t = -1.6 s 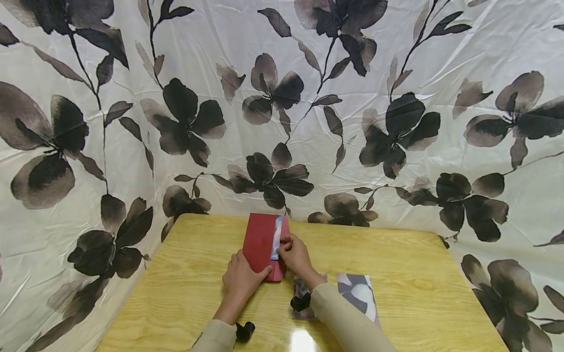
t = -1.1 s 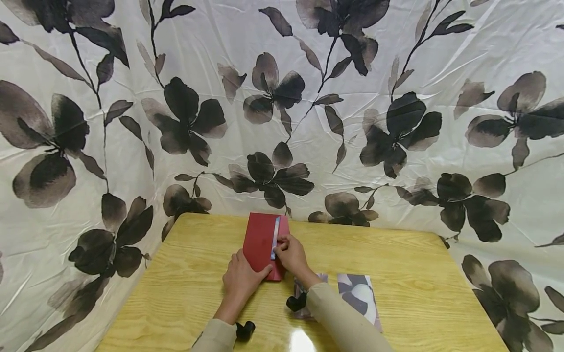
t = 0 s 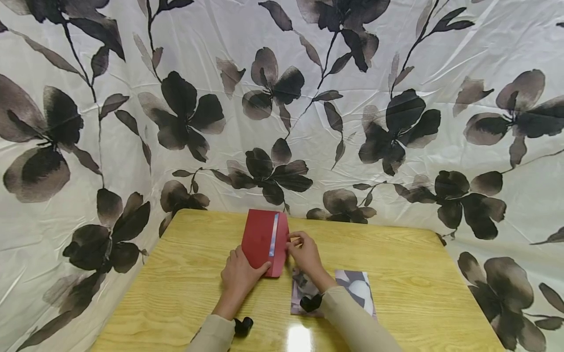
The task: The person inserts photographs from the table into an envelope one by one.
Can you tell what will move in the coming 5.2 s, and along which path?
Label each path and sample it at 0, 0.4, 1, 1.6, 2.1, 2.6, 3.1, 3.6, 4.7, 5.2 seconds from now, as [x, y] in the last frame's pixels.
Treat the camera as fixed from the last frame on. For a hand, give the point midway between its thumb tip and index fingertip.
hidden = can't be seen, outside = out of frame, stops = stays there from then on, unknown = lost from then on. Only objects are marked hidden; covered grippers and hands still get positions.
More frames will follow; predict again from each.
photograph with gray and white round shapes: [356, 292] [356, 292] [356, 292] [356, 292] [356, 292] [356, 292] [356, 296] [356, 294] [353, 284] [347, 265]
right hand: [280, 239] [293, 240] [314, 244] [332, 258] [347, 274] [354, 287] [356, 298] [356, 298] [358, 286] [353, 269]

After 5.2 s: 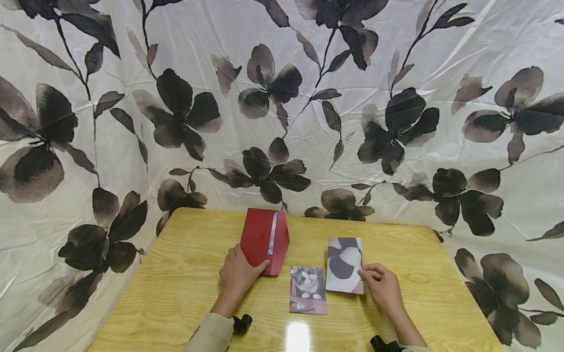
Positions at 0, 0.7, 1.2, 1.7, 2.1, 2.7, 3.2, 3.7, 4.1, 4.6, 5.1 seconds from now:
photograph with gray and white round shapes: [345, 265] [325, 249] [310, 241] [298, 235] [291, 234] [287, 234] [286, 233] [284, 234] [284, 234] [279, 234] [276, 233]
right hand: [351, 268] [332, 252] [317, 245] [305, 239] [297, 237] [293, 237] [292, 235] [288, 236] [288, 236] [281, 236] [273, 235]

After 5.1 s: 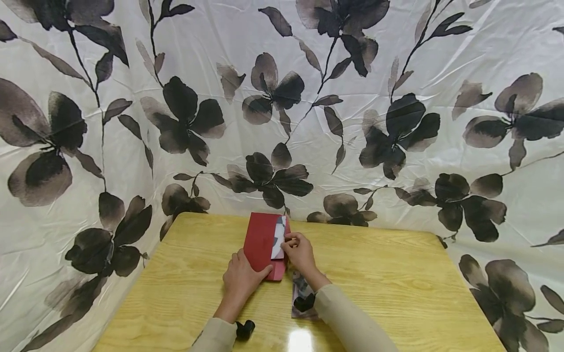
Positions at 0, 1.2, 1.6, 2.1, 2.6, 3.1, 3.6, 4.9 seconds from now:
right hand: [276, 240] [271, 240] [270, 240] [269, 240] [275, 241] [284, 246] [296, 253] [314, 287]

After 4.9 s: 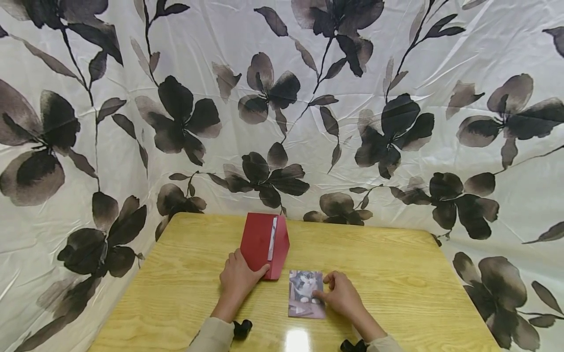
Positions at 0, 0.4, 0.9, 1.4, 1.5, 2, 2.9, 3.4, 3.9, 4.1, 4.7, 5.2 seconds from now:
cat photograph: [307, 294] [306, 294] [308, 296] [307, 296] [307, 297] [305, 297] [310, 264] [303, 247] [294, 240] [292, 240] [286, 238] [282, 237]
right hand: [310, 286] [309, 290] [309, 291] [308, 290] [308, 290] [311, 285] [314, 259] [308, 244] [299, 237] [297, 236] [292, 234] [286, 234]

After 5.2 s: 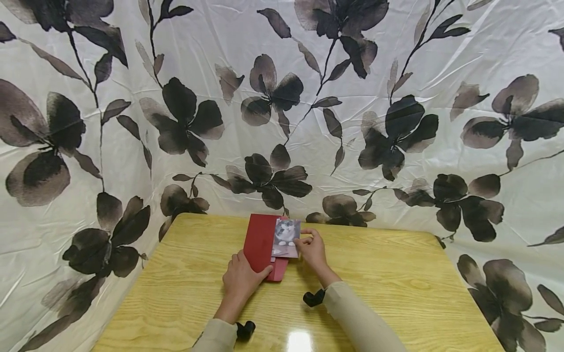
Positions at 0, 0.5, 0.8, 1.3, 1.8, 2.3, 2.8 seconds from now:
right hand: [289, 235] [284, 235] [281, 235] [278, 236] [273, 236] stops

